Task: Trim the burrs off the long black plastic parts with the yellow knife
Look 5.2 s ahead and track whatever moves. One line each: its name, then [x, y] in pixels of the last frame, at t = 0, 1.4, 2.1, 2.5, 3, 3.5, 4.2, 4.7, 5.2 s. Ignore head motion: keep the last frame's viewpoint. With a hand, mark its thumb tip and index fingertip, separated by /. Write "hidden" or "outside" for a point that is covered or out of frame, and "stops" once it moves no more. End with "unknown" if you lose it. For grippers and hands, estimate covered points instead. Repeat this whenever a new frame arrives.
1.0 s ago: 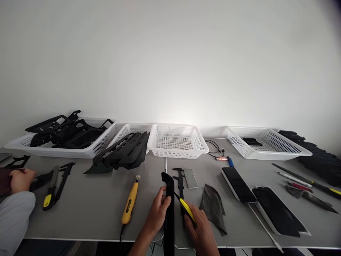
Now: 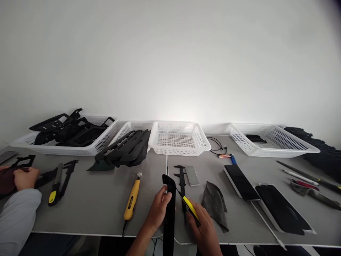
long black plastic part: [170, 216] [169, 220] [168, 224] [169, 225] stops
yellow utility knife: [189, 206] [193, 209] [196, 212] [196, 211] [194, 212] [193, 212] [194, 210] [192, 210] [192, 211]
left hand: [171, 191]/[174, 192] [174, 195]/[174, 188] [175, 195]/[174, 202] [176, 196]/[175, 203] [176, 196]/[176, 203] [178, 200]/[173, 208] [179, 200]/[176, 207] [180, 202]/[179, 205] [180, 201]/[180, 206]
right hand: [188, 212]/[185, 200] [192, 214]/[187, 201] [196, 216]/[189, 203] [197, 217]/[190, 204] [197, 217]/[189, 204] [196, 217]/[188, 203] [194, 214]/[190, 201] stops

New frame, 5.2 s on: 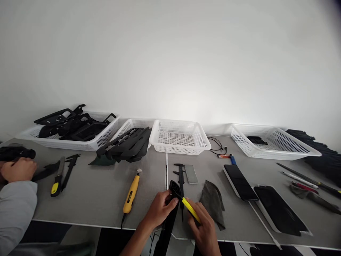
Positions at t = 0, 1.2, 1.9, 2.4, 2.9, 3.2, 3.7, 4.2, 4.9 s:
left hand: [178, 198]/[178, 202] [179, 198]/[178, 201] [178, 196]/[178, 195] [174, 191]/[175, 195] [171, 189]/[173, 192] [171, 188]/[172, 193] [175, 192]/[170, 201] [177, 195]/[173, 198] [176, 193]/[173, 197]

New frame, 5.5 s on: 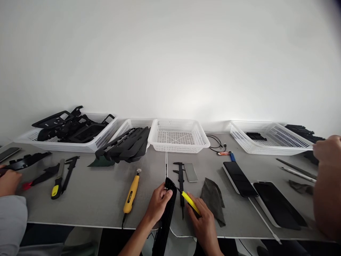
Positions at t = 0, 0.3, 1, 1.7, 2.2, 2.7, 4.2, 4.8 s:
long black plastic part: [166, 218] [164, 216] [164, 217] [168, 208] [165, 212] [167, 212] [164, 211] [163, 219]
left hand: [173, 190]/[174, 193] [170, 187]/[173, 191] [166, 183]/[163, 191] [174, 191]/[176, 192] [174, 190]/[175, 187] [175, 192]/[176, 187] [164, 185]/[170, 179] [168, 187]/[173, 181]

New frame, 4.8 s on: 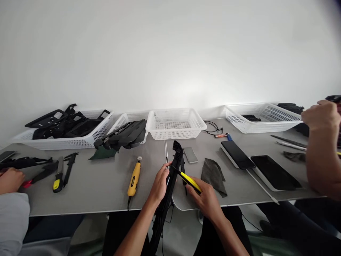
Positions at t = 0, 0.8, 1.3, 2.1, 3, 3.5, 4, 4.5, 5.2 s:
long black plastic part: [166, 199] [166, 197] [165, 194] hidden [174, 184] [171, 183] [172, 184] [172, 184] [173, 175]
yellow utility knife: [189, 181] [194, 182] [187, 191] [191, 187] [191, 183] [193, 186] [196, 184] [194, 188] [194, 187]
left hand: [169, 169]/[174, 165] [167, 168]/[171, 164] [162, 164]/[165, 162] unknown
right hand: [187, 186]/[184, 179] [192, 184]/[189, 175] [189, 194]/[181, 185] [189, 190]/[185, 182] [189, 187]/[186, 180] [191, 188]/[186, 182] [195, 187]/[193, 181] [194, 191]/[189, 187] [192, 190]/[188, 184]

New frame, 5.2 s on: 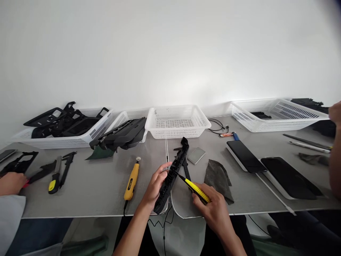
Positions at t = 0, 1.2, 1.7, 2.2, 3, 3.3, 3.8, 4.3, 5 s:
long black plastic part: [172, 176] [171, 182] [167, 170] [172, 144] [177, 128] [176, 129] [175, 129] [174, 129] [163, 127]
yellow utility knife: [196, 189] [197, 196] [194, 193] [189, 161] [190, 142] [190, 143] stops
left hand: [167, 171]/[172, 163] [168, 178]/[174, 175] [168, 180]/[155, 156] [166, 146]/[171, 147] [171, 132]/[182, 138] [170, 132]/[181, 138] [169, 133]/[180, 140] [167, 133]/[180, 141] [168, 135]/[176, 142]
right hand: [194, 193]/[189, 186] [195, 201]/[189, 197] [191, 198]/[185, 188] [188, 165]/[185, 160] [187, 143]/[186, 145] [187, 141]/[192, 150] [186, 142]/[191, 152] stops

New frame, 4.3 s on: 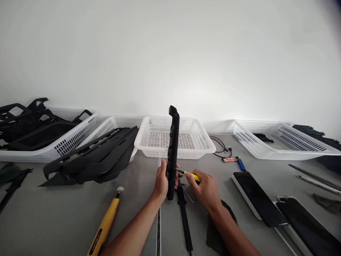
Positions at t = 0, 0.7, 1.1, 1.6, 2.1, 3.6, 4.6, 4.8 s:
long black plastic part: [173, 152] [159, 148] [154, 147] [152, 148] [152, 150] [164, 147] [177, 157] [177, 154]
yellow utility knife: [191, 176] [193, 176] [191, 175] [184, 176] [189, 176] stops
left hand: [164, 158]/[178, 167] [165, 162]/[173, 169] [166, 161]/[172, 166] [166, 160]/[172, 160] [174, 163]/[174, 162] [176, 163]/[181, 167] [168, 159]/[180, 169] [166, 156]/[175, 166]
right hand: [185, 172]/[192, 184] [186, 171]/[194, 186] [186, 173]/[187, 173] [183, 179]/[180, 163] [186, 176]/[183, 163] [185, 175]/[182, 164] [188, 176]/[184, 164] [189, 175]/[183, 164]

